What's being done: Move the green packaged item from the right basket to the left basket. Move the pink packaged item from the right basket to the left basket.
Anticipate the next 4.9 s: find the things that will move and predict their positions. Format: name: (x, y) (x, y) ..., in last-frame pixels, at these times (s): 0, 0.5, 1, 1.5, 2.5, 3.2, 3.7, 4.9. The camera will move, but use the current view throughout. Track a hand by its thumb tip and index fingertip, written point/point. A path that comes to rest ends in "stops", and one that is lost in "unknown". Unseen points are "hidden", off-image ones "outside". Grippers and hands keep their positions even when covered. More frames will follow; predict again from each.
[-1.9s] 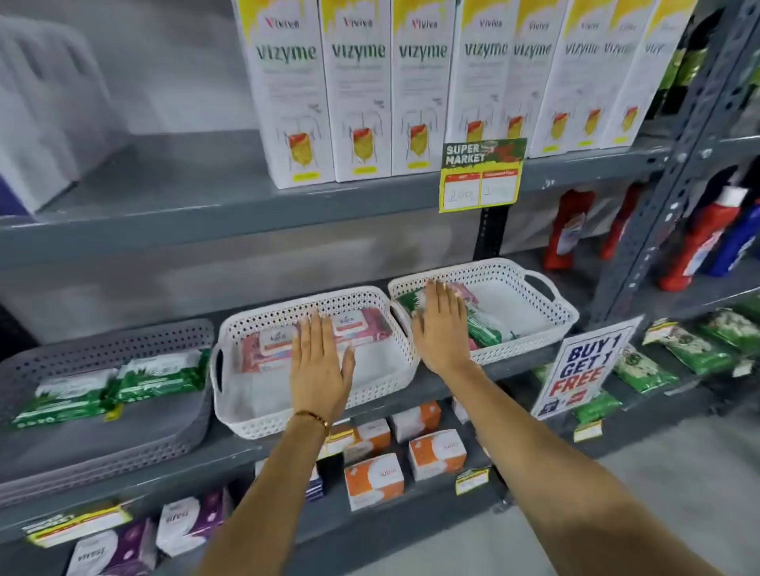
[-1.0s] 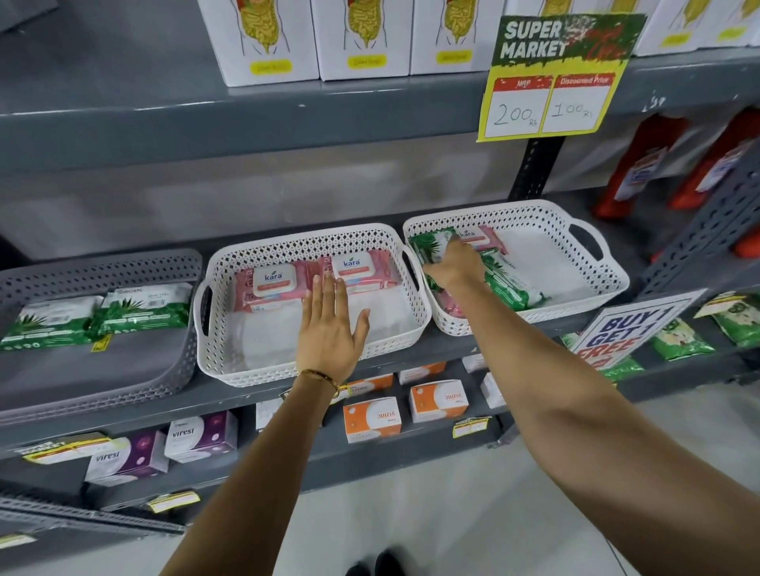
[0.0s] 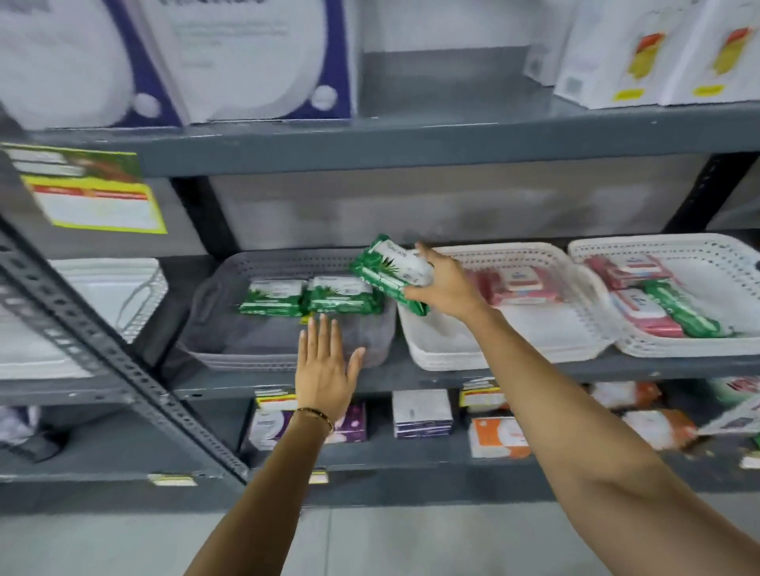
green wet wipes pack: (394, 273) (257, 321) (265, 331) stops
green wet wipes pack: (685, 309) (685, 309) (685, 309) (685, 309) (675, 300) (593, 249) (341, 294) (344, 329)
left hand: (360, 342)/(331, 329) (240, 362)/(223, 346) (242, 357)/(223, 341) (389, 354)/(364, 341) (511, 339)/(470, 326) (493, 341)/(451, 323) (324, 359)/(294, 345) (518, 342)/(477, 329)
right hand: (404, 294)/(417, 251) (262, 334)/(261, 295) (272, 343)/(267, 309) (412, 283)/(418, 258) (688, 315)/(687, 316) (622, 265)/(608, 248) (371, 300)/(348, 282) (619, 291)/(609, 281)

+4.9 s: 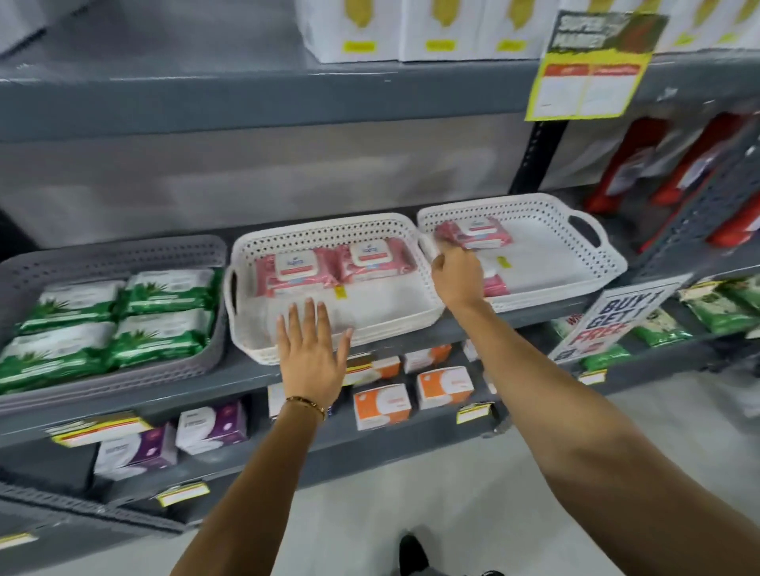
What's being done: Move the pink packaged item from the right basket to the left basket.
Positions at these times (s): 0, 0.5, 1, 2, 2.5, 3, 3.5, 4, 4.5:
pink Kara wipes pack: (487, 281) (476, 270) (384, 232) (305, 313) stops
pink Kara wipes pack: (474, 232) (474, 232) (474, 232) (474, 232) (470, 235) (469, 240) (396, 240) (381, 297) (385, 295)
left hand: (347, 324)/(316, 314) (361, 317)/(328, 308) (349, 321)/(317, 316) (416, 304)/(382, 300) (423, 293)/(390, 294) (425, 293)/(393, 298) (371, 315)/(342, 295) (329, 318)/(316, 286) (314, 317)/(315, 283)
right hand: (444, 259)/(438, 249) (461, 270)/(479, 271) (392, 247)/(392, 212) (450, 243)/(444, 233) (475, 251)/(466, 218) (468, 258)/(474, 229) (402, 267)/(401, 223) (390, 315)/(376, 270) (391, 298)/(381, 279)

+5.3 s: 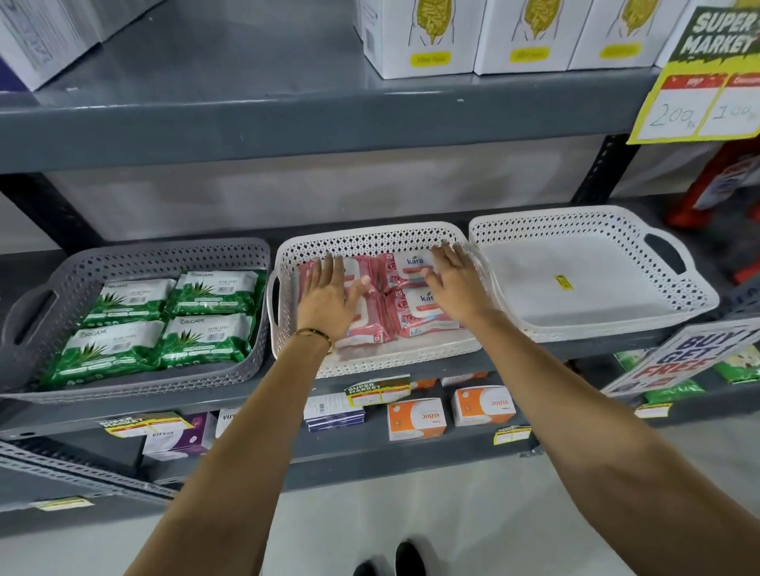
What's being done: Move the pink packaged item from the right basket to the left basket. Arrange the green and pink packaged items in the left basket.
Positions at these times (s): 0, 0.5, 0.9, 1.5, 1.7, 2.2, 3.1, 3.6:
green wet wipes pack: (104, 352) (104, 352) (104, 352) (104, 352) (104, 352) (117, 348) (116, 351) (124, 344)
left hand: (364, 278)/(335, 252) (372, 283)/(346, 259) (371, 281)/(348, 260) (182, 294)/(168, 262) (123, 313)/(108, 284) (133, 363)/(130, 309) (135, 353)/(128, 297) (150, 308)/(131, 279)
right hand: (426, 268)/(434, 246) (404, 281)/(410, 253) (403, 281)/(410, 255) (240, 292)/(261, 263) (179, 328)/(207, 286) (203, 364)/(188, 318) (191, 310)/(192, 292) (176, 310)/(200, 279)

